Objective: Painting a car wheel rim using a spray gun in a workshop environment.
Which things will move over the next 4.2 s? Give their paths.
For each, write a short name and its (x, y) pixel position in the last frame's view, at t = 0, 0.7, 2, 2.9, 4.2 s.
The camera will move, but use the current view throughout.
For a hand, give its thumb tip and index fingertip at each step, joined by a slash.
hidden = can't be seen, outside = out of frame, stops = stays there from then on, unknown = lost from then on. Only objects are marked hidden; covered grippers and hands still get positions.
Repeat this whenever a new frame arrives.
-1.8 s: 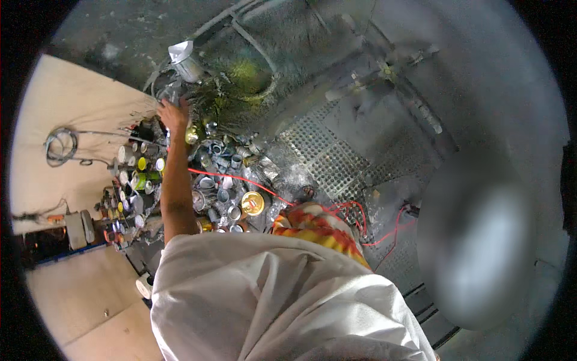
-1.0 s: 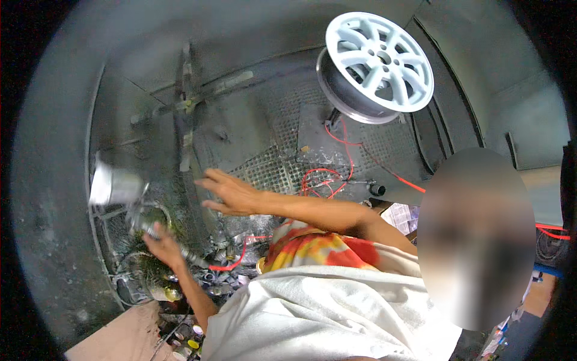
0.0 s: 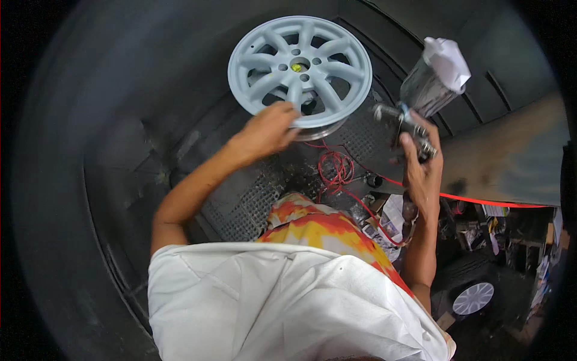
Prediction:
metal spray gun with paint cup: (410, 116) (313, 122) (330, 66) (363, 153) (355, 183)
pale grey eight-spoke wheel rim: (299, 70) (300, 72) (300, 83) (305, 81) (299, 77)
red air hose: (359, 202) (317, 176) (337, 201) (324, 225) (330, 199)
left hand: (298, 134)/(301, 121) (262, 107)/(262, 97) (260, 85)/(262, 73) (334, 37)/(317, 30) (365, 64)/(364, 69)
right hand: (399, 133)/(406, 113) (304, 142)/(318, 122) (320, 77)/(331, 71) (348, 167)/(368, 156) (337, 197)/(357, 188)

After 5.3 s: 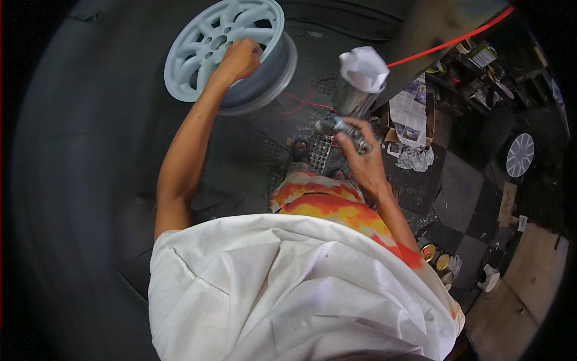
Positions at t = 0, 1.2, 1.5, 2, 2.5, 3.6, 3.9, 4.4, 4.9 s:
metal spray gun with paint cup: (344, 121) (384, 102) (340, 135) (391, 102) (359, 113) (339, 133) (370, 106) (343, 125) (351, 118)
red air hose: (311, 104) (348, 146) (316, 97) (355, 143) (344, 131) (324, 115) (344, 134) (321, 107) (337, 146)
left hand: (252, 54)/(257, 51) (196, 69)/(193, 70) (212, 47)/(205, 50) (211, 38)/(203, 41) (210, 28)/(205, 34) (243, 23)/(236, 15) (247, 28)/(247, 19) (244, 35)/(249, 24) (243, 38)/(251, 29)
right hand: (339, 137)/(342, 123) (371, 123)/(382, 107) (340, 152)/(343, 134) (379, 119)/(388, 107) (354, 135)/(363, 116) (339, 153)/(343, 134) (361, 127)/(369, 110) (339, 146)/(344, 129) (346, 137)/(350, 120)

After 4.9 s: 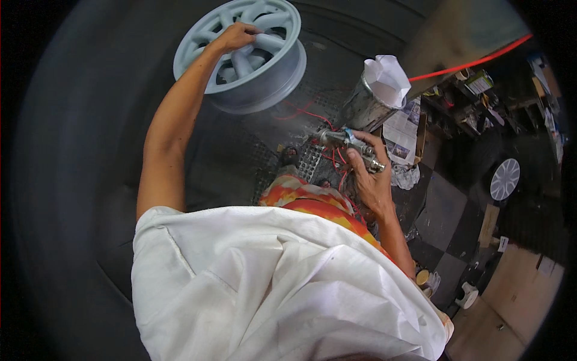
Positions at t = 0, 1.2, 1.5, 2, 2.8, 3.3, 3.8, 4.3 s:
metal spray gun with paint cup: (353, 134) outside outside outside outside outside outside (228, 15)
pale grey eight-spoke wheel rim: (238, 51) (257, 55) (252, 52) (212, 34) (211, 34) (232, 38) (221, 32) (243, 49)
red air hose: (337, 159) (219, 61) (218, 57) (237, 65) (224, 55) (291, 79) (252, 75) (232, 88)
left hand: (252, 40)/(262, 32) (201, 63)/(209, 66) (201, 77)/(208, 78) (251, 125)/(259, 123) (255, 125)/(260, 122) (224, 113)/(228, 107) (248, 119)/(256, 116) (204, 89)/(213, 82)
right hand: (347, 152)/(352, 136) outside outside outside outside outside outside (223, 23)/(232, 15)

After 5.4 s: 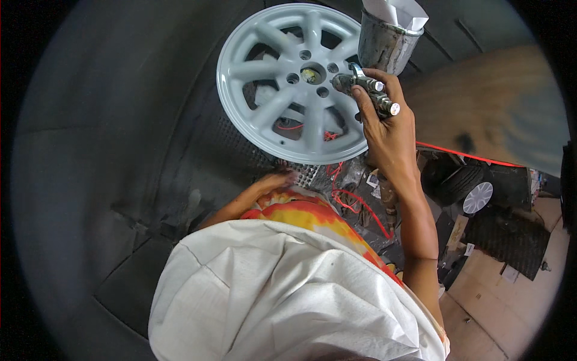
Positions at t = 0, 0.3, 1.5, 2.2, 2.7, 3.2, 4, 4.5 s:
metal spray gun with paint cup: (364, 78) (367, 77) (514, 94) (505, 168) (465, 6) (458, 12) (501, 148) (352, 20)
pale grey eight-spoke wheel rim: (308, 79) (307, 75) (325, 59) (317, 61) (317, 63) (308, 67) (306, 66) (294, 63)
red air hose: (361, 200) (355, 202) (452, 252) (453, 277) (416, 242) (404, 258) (415, 270) (379, 203)
left hand: (294, 177)/(298, 178) (262, 189)/(257, 195) (296, 144)/(294, 136) (249, 134)/(253, 130) (282, 139)/(288, 137) (302, 147)/(308, 145) (311, 147)/(319, 143) (222, 111)/(227, 106)
right hand: (356, 90)/(365, 78) (358, 91)/(368, 77) (523, 121)/(509, 91) (507, 188)/(501, 155) (473, 8)/(455, 3) (472, 14)/(448, 2) (511, 165)/(502, 139) (359, 24)/(351, 15)

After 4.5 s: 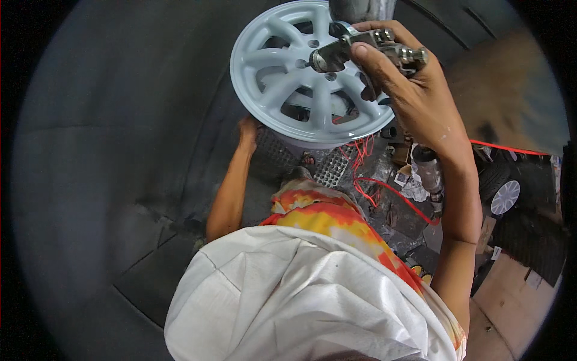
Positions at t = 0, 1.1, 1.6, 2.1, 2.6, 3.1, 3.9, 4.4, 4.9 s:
metal spray gun with paint cup: (352, 42) (303, 32) (320, 18) (311, 28) (311, 19) (314, 11) (401, 4) (409, 63) (410, 27)
pale grey eight-spoke wheel rim: (316, 72) (310, 75) (310, 74) (315, 75) (315, 72) (322, 65) (311, 63) (300, 58) (309, 63)
red air hose: (384, 185) (350, 163) (352, 158) (355, 161) (343, 127) (357, 129) (373, 144) (375, 180) (376, 171)
left hand: (255, 115)/(259, 111) (257, 126)/(262, 124) (280, 140)/(283, 136) (267, 132)/(272, 131) (290, 134)/(292, 131) (271, 119)/(276, 117) (314, 132)/(317, 132) (333, 118)/(334, 119) (241, 96)/(246, 96)
right hand: (356, 46)/(352, 36) (298, 37)/(301, 29) (310, 27)/(316, 17) (303, 39)/(308, 30) (304, 24)/(312, 16) (310, 18)/(314, 10) (389, 2)/(392, 4) (418, 65)/(416, 57) (411, 38)/(413, 27)

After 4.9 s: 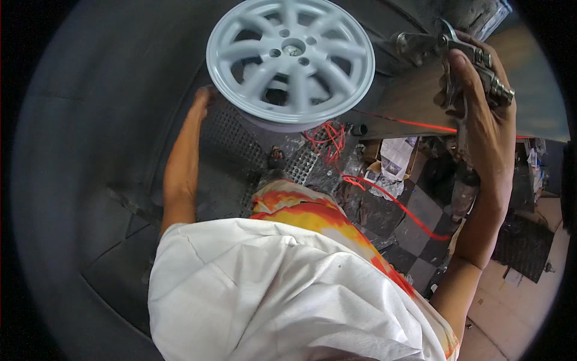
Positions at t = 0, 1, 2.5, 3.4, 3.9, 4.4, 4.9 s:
metal spray gun with paint cup: (451, 43) (460, 47) (491, 52) (499, 131) (529, 65) (533, 63) (513, 161)
pale grey eight-spoke wheel rim: (291, 58) (292, 60) (336, 53) (328, 67) (389, 94) (358, 89) (390, 118)
red air hose: (388, 194) (399, 197) (422, 197) (437, 236) (447, 220) (448, 222) (467, 250)
left hand: (213, 88)/(219, 89) (245, 124)/(264, 122) (193, 95)/(213, 93) (216, 136)/(238, 138) (214, 95)/(233, 90) (211, 96)/(224, 96) (241, 158)/(257, 163)
right hand: (456, 57)/(449, 43) (457, 56)/(453, 43) (485, 53)/(478, 43) (499, 145)/(495, 128) (531, 61)/(515, 53) (536, 79)/(521, 54) (522, 175)/(513, 148)

